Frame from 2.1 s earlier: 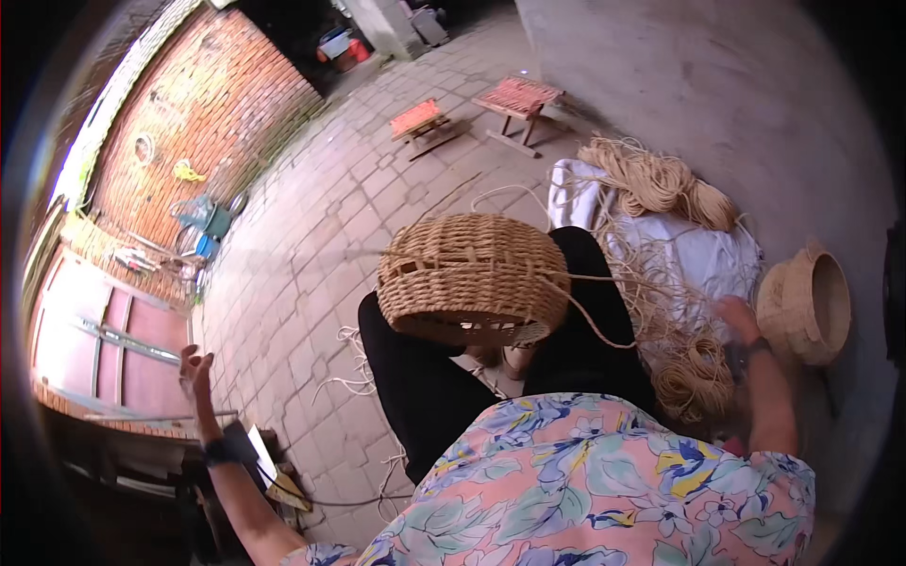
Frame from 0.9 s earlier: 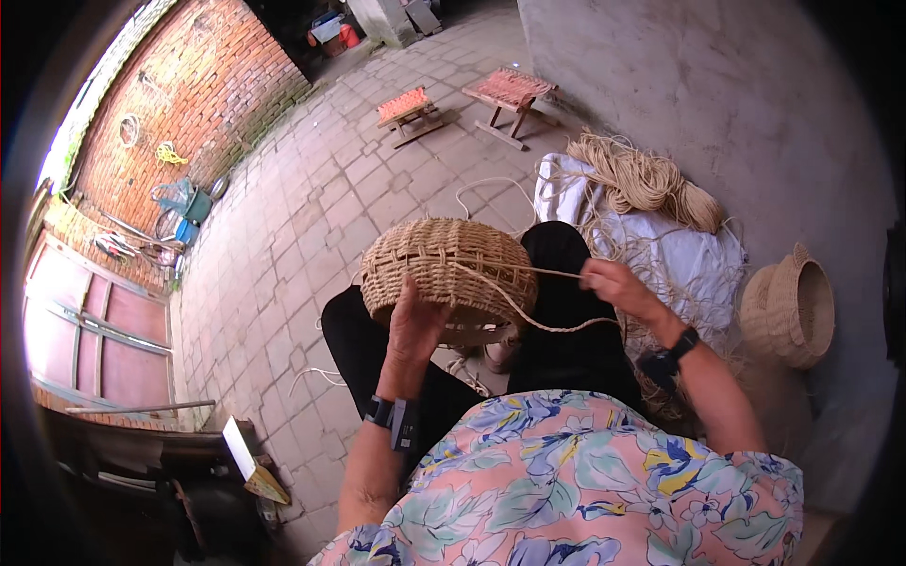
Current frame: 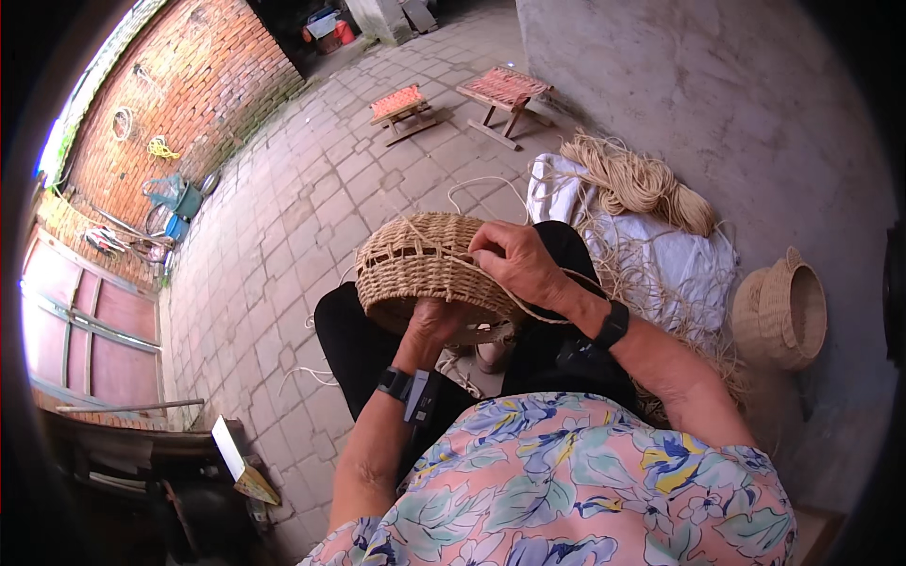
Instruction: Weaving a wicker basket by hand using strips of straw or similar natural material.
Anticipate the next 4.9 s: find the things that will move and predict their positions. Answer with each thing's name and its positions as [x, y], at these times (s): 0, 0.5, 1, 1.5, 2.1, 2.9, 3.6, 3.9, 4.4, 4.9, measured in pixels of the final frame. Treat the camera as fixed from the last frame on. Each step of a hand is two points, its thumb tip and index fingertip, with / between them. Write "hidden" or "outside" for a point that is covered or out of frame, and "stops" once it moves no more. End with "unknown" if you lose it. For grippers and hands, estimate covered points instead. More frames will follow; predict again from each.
straw weaving cord: [510, 294] [498, 294] [523, 242] [508, 245] [502, 222] [519, 246] [518, 254] [521, 256] [481, 204] [503, 222]
left hand: [442, 268]/[462, 258] [440, 268]/[460, 258] [468, 277]/[479, 270] [468, 283]/[476, 267] [464, 285]/[468, 257] [478, 286]/[487, 272] [462, 274]/[483, 265] [489, 307]/[490, 285] [442, 268]/[462, 255] [463, 271]/[481, 261]
right hand: [479, 251]/[479, 250] [468, 253]/[473, 244] [504, 276]/[501, 265] [492, 279]/[488, 268] [480, 260]/[482, 251] [501, 268]/[501, 263] [507, 276]/[513, 275] [516, 281]/[518, 277] [479, 256]/[486, 251] [536, 242]/[537, 232]

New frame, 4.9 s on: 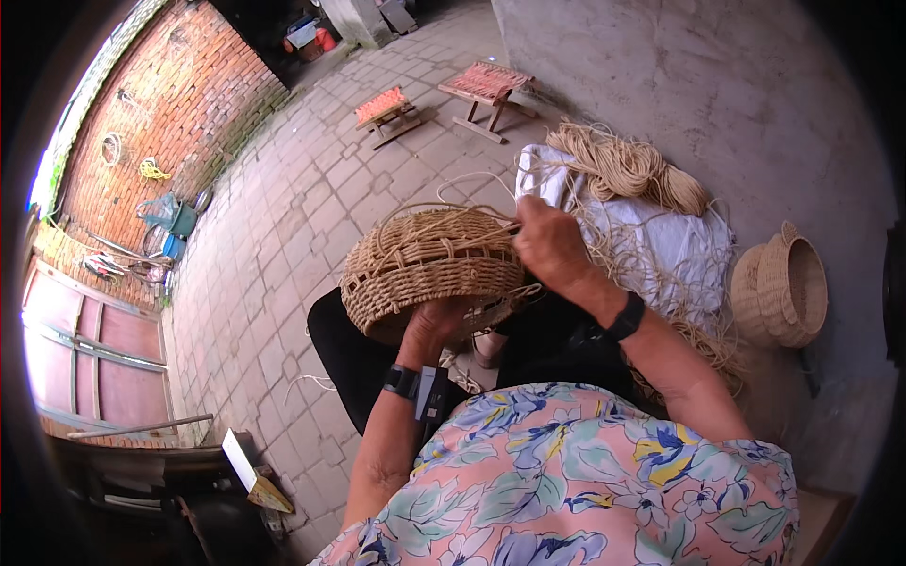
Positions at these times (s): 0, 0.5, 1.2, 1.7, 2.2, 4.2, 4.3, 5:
straw weaving cord: [488, 215] [479, 240] [484, 242] [490, 247] [537, 241] [516, 257] [514, 257] [390, 363]
left hand: [453, 267]/[470, 256] [457, 275]/[470, 263] [460, 281]/[468, 267] [461, 287]/[466, 270] [473, 312]/[481, 286] [229, 334]/[232, 341] [242, 327]/[244, 333] [374, 302]/[375, 294]
right hand: [522, 233]/[522, 223] [482, 246]/[488, 241] [496, 251]/[500, 248] [497, 256]/[501, 251] [545, 246]/[552, 243] [537, 261]/[540, 261] [540, 260]/[542, 260] [436, 269]/[431, 258]

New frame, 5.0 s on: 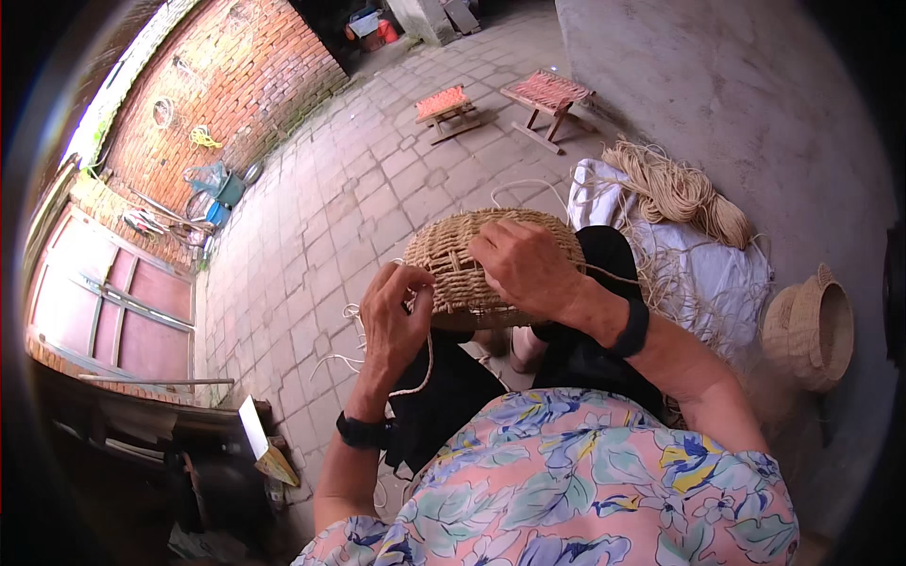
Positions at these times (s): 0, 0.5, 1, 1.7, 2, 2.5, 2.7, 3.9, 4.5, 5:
straw weaving cord: [429, 354] [476, 308] [555, 298] [617, 259] [607, 270] [518, 266] [551, 283] [598, 279] stops
left hand: [426, 291]/[428, 284] [482, 325]/[480, 314] [606, 398]/[624, 380] [445, 372]/[447, 362] [423, 287]/[418, 276] [430, 286]/[425, 273] [436, 296]/[430, 276] [424, 267]/[419, 265] [424, 287]/[424, 282] [432, 289]/[438, 273]
right hand: [491, 267]/[488, 256] [507, 254]/[505, 246] [529, 244]/[529, 245] [780, 266]/[783, 275] [690, 282]/[693, 262] [523, 275]/[527, 268] [565, 298]/[569, 298] [643, 262]/[646, 256] [692, 283]/[695, 281] [669, 290]/[673, 296]

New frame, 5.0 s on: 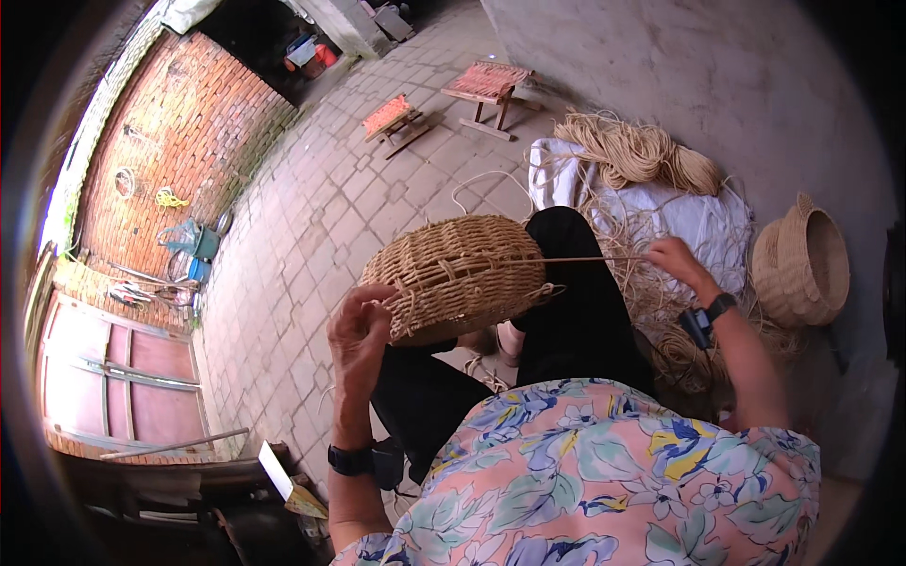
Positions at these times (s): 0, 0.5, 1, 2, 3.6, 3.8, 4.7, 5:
straw weaving cord: [569, 259] [532, 267] [549, 258] [538, 271] [514, 261] [518, 256] [519, 229] [525, 230]
left hand: [388, 314]/[388, 298] [401, 308]/[400, 301] [408, 307]/[407, 293] [404, 337]/[398, 329] [493, 304]/[497, 274] [489, 303]/[492, 273] [500, 287]/[500, 254] [497, 296]/[496, 264]
right hand: [640, 255]/[646, 260] [549, 265]/[549, 268] [567, 239]/[567, 235] [547, 268]/[549, 274] [523, 257]/[527, 250] [530, 253]/[536, 247] [526, 255]/[522, 243] [549, 253]/[547, 245]

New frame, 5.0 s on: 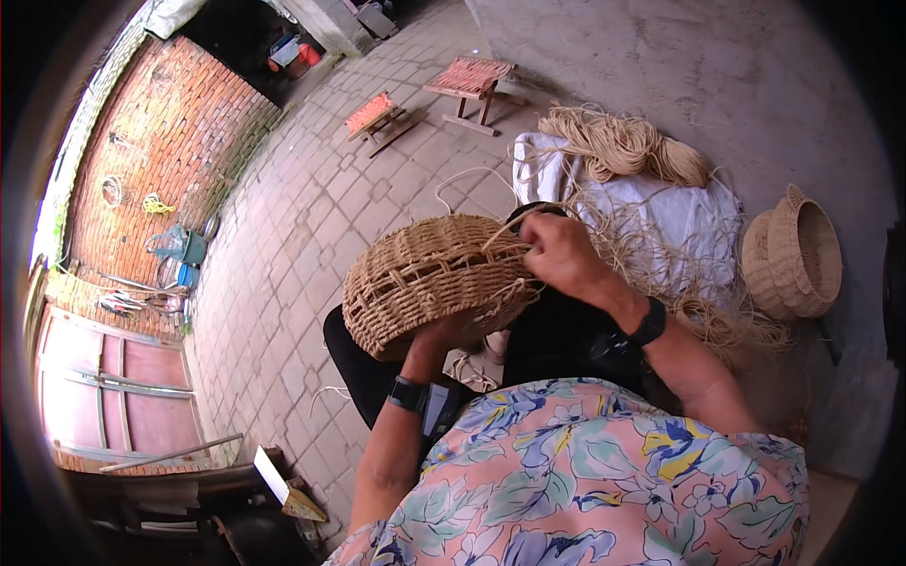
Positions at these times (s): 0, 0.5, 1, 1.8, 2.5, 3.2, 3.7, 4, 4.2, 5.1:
straw weaving cord: [510, 226] [499, 238] [529, 253] [548, 235] [525, 277] [515, 276] [523, 261] [516, 255] [474, 254] [522, 287]
left hand: [481, 295]/[479, 263] [474, 300]/[472, 277] [482, 304]/[475, 276] [431, 292]/[455, 273] [448, 304]/[462, 287] [462, 299]/[466, 281] [474, 324]/[466, 297] [478, 322]/[470, 289] [452, 320]/[443, 291] [471, 305]/[468, 279]
right hand: [533, 252]/[531, 243] [519, 259]/[519, 250] [557, 244]/[554, 242] [567, 241]/[570, 243] [517, 253]/[524, 243] [517, 256]/[524, 244] [527, 267]/[528, 269] [522, 257]/[523, 259] [474, 253]/[479, 243] [506, 263]/[515, 260]

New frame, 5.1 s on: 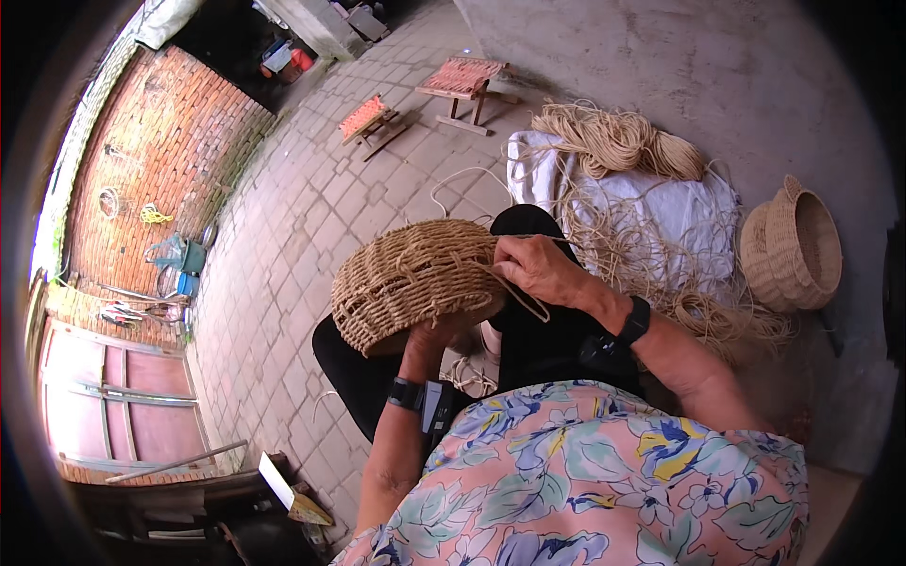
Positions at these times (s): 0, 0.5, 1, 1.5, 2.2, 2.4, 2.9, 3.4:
straw weaving cord: [512, 290] [517, 249] [491, 264] [554, 250] [497, 262] [535, 255] [542, 258] [518, 250]
left hand: [465, 308]/[460, 282] [458, 310]/[455, 287] [478, 315]/[474, 292] [462, 306]/[454, 285] [465, 307]/[464, 286] [459, 310]/[456, 288] [437, 315]/[436, 295] [435, 358]/[440, 360]
right hand: [495, 267]/[505, 263] [548, 245]/[555, 241] [508, 264]/[503, 256] [648, 236]/[650, 237] [490, 272]/[491, 266] [575, 251]/[573, 248] [601, 233]/[604, 231] [560, 249]/[562, 252]

